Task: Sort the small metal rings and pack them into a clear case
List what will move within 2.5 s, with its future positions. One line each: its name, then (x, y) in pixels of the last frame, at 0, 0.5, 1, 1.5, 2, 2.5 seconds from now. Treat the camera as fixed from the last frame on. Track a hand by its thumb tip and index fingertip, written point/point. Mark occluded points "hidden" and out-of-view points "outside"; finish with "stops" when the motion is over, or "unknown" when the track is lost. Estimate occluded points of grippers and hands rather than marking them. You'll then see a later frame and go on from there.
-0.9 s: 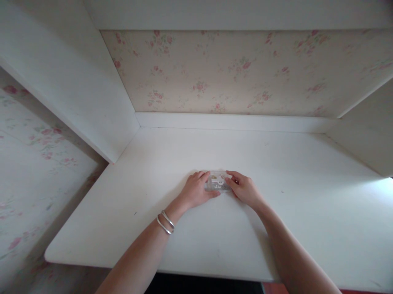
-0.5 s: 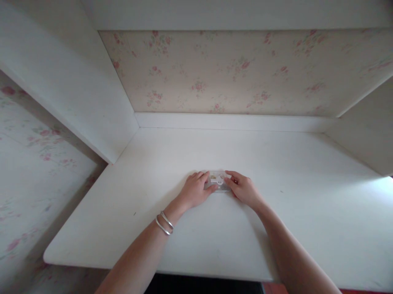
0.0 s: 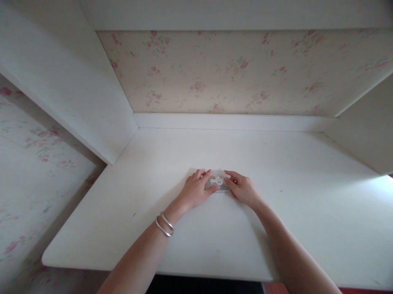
small clear plastic case with metal rings: (217, 180) (216, 181) (214, 179) (229, 167) (261, 166) (289, 164)
left hand: (217, 188)/(213, 171) (218, 189)/(210, 171) (213, 180)/(211, 171) (209, 174)/(207, 167) (213, 184)/(216, 184) (213, 184)/(216, 185)
right hand: (226, 178)/(223, 174) (225, 177)/(223, 172) (224, 178)/(220, 171) (239, 167)/(233, 163) unknown

